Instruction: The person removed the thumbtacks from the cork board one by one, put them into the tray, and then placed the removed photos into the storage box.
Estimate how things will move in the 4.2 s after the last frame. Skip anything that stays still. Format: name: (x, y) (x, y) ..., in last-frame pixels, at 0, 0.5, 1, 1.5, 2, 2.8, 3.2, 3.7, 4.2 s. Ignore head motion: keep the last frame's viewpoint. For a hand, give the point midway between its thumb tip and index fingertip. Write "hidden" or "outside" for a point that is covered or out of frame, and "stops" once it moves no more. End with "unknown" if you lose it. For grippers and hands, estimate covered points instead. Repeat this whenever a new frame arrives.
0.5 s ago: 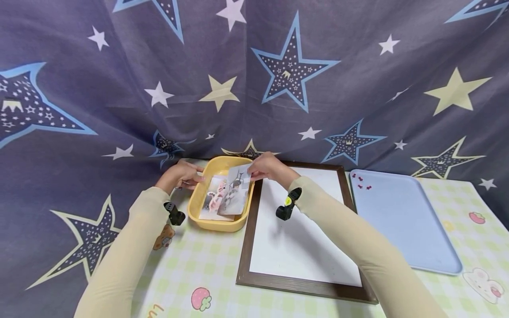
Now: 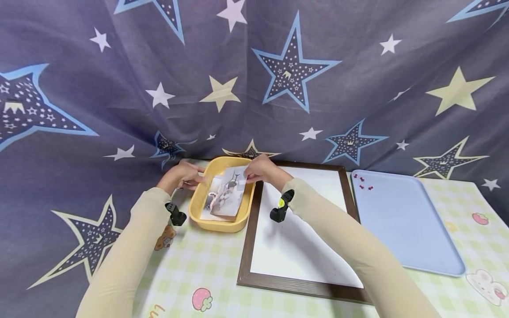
grey-toned printed photo: (230, 193) (225, 194) (222, 196) stops
right hand: (239, 173) (235, 175) (232, 178) stops

